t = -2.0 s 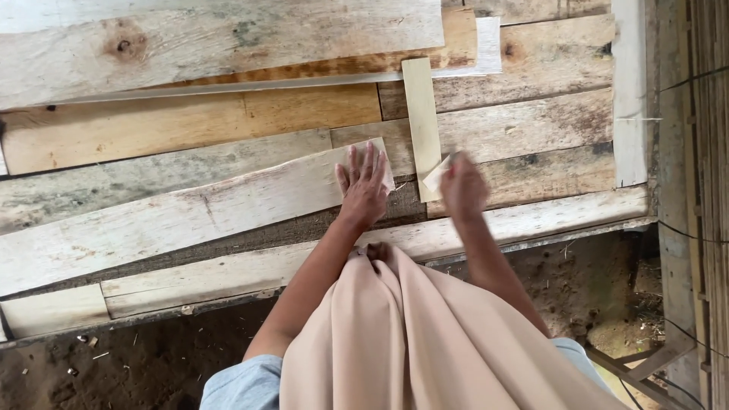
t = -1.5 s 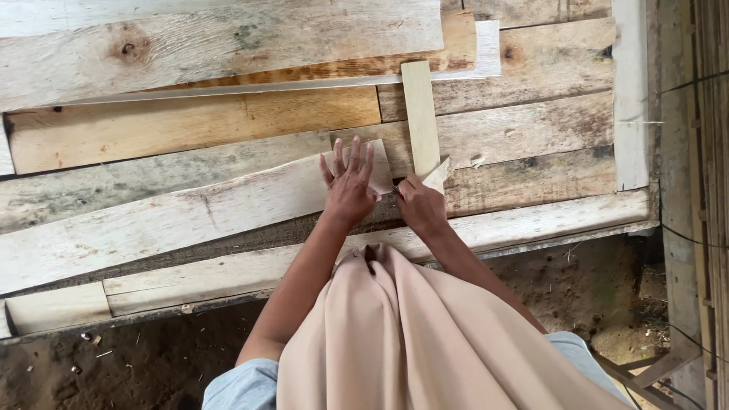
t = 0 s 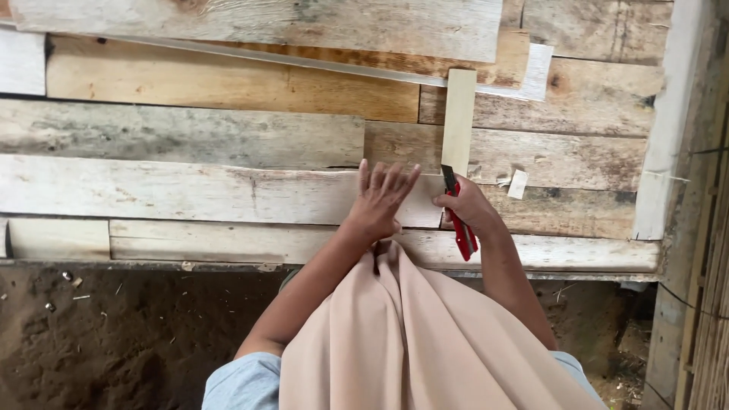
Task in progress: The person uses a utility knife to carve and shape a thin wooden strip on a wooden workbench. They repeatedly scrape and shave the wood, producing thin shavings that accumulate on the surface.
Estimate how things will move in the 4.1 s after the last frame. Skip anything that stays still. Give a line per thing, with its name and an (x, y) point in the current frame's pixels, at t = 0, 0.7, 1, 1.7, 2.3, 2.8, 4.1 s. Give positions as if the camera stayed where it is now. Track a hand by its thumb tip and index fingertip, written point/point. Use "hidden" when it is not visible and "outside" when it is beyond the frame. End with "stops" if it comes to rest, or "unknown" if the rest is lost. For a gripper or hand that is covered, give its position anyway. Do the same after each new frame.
red utility knife: (458, 211) (470, 153) (457, 138) (371, 160) (381, 167) (379, 167) (383, 188)
long whitish veneer strip: (216, 192) (213, 200) (204, 199) (157, 192) (176, 194) (170, 192) (182, 201)
short cream wooden slat: (458, 134) (463, 138) (428, 110) (397, 95) stops
left hand: (390, 224)/(417, 168) (405, 249)/(427, 188) (401, 241)/(431, 191) (387, 238)/(391, 232) (285, 191)/(277, 166) (284, 190)/(277, 168) (241, 212)/(229, 218)
right hand: (434, 205)/(438, 191) (450, 169)/(477, 146) (445, 147)/(462, 112) (364, 179)/(373, 172) (371, 186)/(370, 173) (367, 185)/(370, 175) (371, 206)/(366, 176)

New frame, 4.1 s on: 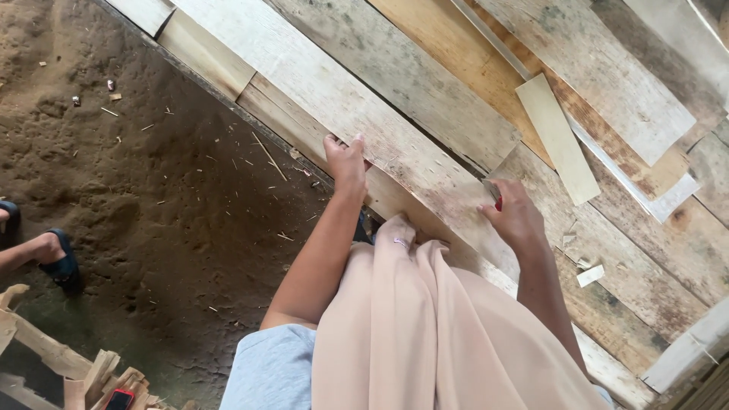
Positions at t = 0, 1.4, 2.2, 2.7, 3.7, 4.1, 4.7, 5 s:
red utility knife: (499, 203) (564, 224) (541, 239) (545, 234) (526, 277) (524, 277) (534, 260) (534, 257)
long whitish veneer strip: (325, 97) (349, 100) (373, 123) (373, 121) (379, 123) (378, 124) (385, 125) (387, 127)
left hand: (357, 140)/(339, 138) (411, 153)/(414, 136) (471, 221)/(493, 190) (474, 221)/(492, 191) stops
right hand: (479, 211)/(489, 184) (548, 219)/(556, 213) (528, 240)/(537, 229) (537, 234)/(541, 237) (513, 262)/(520, 255) (508, 263)/(519, 256) (533, 261)/(535, 265) (534, 263)/(535, 265)

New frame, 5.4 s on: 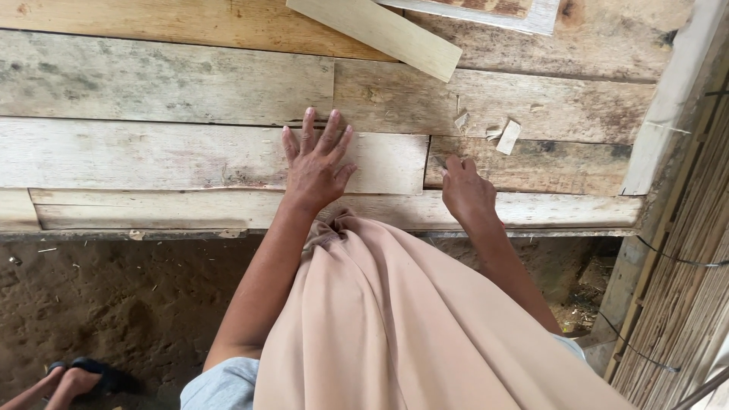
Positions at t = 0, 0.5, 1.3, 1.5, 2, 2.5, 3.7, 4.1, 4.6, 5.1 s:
red utility knife: (443, 165) (441, 166) (447, 164) (469, 163) (448, 161) (419, 159) (300, 91) (298, 93) (256, 119) (248, 116)
long whitish veneer strip: (188, 156) (187, 156) (187, 158) (186, 158) (183, 158) (177, 157) (111, 159) (103, 158) (110, 161) (104, 162)
left hand: (355, 167)/(352, 130) (354, 168)/(352, 129) (354, 169)/(352, 130) (353, 169)/(352, 130) (352, 168)/(352, 130) (353, 166)/(351, 130) (236, 114)/(205, 83) (212, 107)/(172, 78) (86, 159)/(40, 163) (91, 156)/(35, 172)
right hand: (443, 173)/(449, 173) (441, 175)/(446, 173) (445, 171)/(449, 171) (466, 170)/(471, 169) (438, 170)/(447, 169) (407, 168)/(413, 144) (297, 115)/(286, 74) (294, 110)/(283, 69) (245, 141)/(224, 107) (236, 130)/(222, 104)

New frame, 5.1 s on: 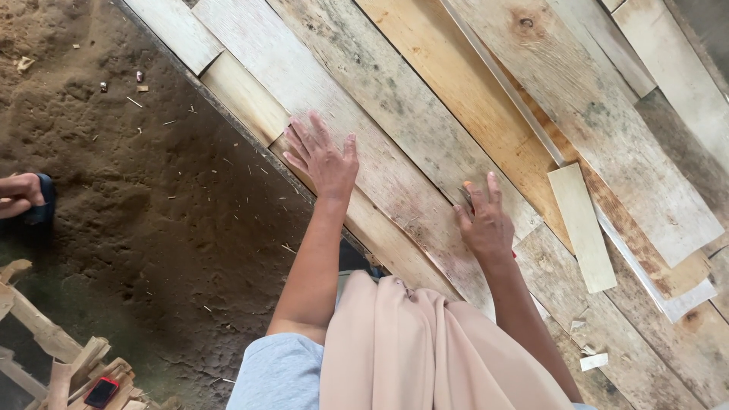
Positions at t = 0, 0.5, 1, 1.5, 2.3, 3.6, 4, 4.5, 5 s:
red utility knife: (474, 207) (484, 206) (486, 207) (494, 215) (508, 266) (331, 115) (311, 97) (316, 104) (309, 121)
long whitish veneer strip: (358, 148) (356, 142) (358, 137) (359, 141) (369, 161) (327, 118) (295, 90) (305, 95) (305, 95)
left hand: (352, 137)/(312, 115) (399, 136)/(376, 101) (403, 137)/(378, 100) (407, 147)/(391, 114) (435, 241)/(434, 232) (290, 129)/(284, 119) (263, 111)/(254, 84) (289, 104)/(269, 78) (260, 98)/(282, 83)
right hand: (457, 207)/(463, 185) (461, 215)/(481, 189) (464, 213)/(481, 187) (476, 219)/(492, 190) (502, 274)/(508, 261) (319, 136)/(327, 108) (295, 124)/(309, 93) (305, 119)/(313, 99) (308, 128)/(321, 127)

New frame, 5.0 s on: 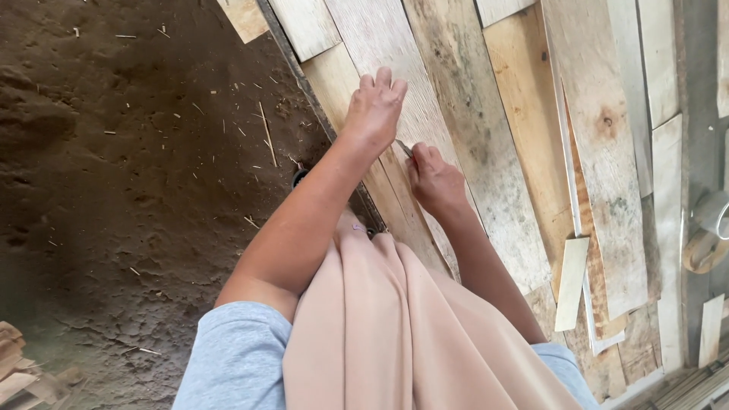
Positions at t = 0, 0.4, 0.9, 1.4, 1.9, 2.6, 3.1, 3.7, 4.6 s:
red utility knife: (408, 151) (407, 153) (410, 158) (414, 169) (415, 168) (423, 193) (423, 193) (436, 223) (439, 236)
long whitish veneer strip: (419, 128) (423, 128) (424, 132) (432, 142) (430, 144) (443, 172) (439, 172) (445, 181) (444, 179)
left hand: (367, 113)/(394, 105) (391, 119)/(401, 102) (389, 124)/(404, 103) (394, 136)/(411, 113) (392, 142)/(407, 117) (388, 200)/(427, 154) (417, 177)/(419, 150) (419, 181)/(419, 149) (441, 189)/(444, 158)
right hand: (408, 160)/(416, 160) (410, 159)/(416, 159) (417, 166)/(421, 170) (424, 180)/(427, 182) (426, 180)/(425, 180) (432, 205)/(434, 206) (429, 205)/(433, 206) (442, 234)/(447, 237) (443, 248)/(449, 248)

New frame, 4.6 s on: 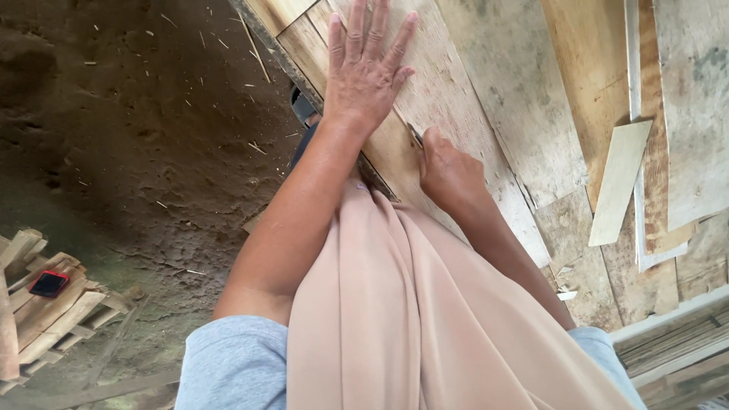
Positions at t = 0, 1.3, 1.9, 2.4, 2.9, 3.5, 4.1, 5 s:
red utility knife: (417, 137) (430, 152) (434, 152) (445, 175) (448, 180) (465, 209) (478, 211) (474, 223)
long whitish veneer strip: (416, 51) (438, 89) (436, 88) (434, 89) (446, 98) (452, 110) (457, 117) (453, 129)
left hand: (413, 67)/(412, 15) (436, 111)/(428, 54) (437, 112)/(429, 55) (435, 110)/(426, 55) (464, 144)/(458, 90) (460, 139)/(455, 88) (480, 170)/(477, 120) (481, 172)/(473, 121)
right hand: (423, 152)/(432, 152) (437, 161)/(445, 161) (437, 163)/(448, 168) (451, 189)/(460, 193) (452, 192)/(458, 195) (465, 221)/(473, 223) (477, 223)/(477, 224) (477, 232)/(480, 234)

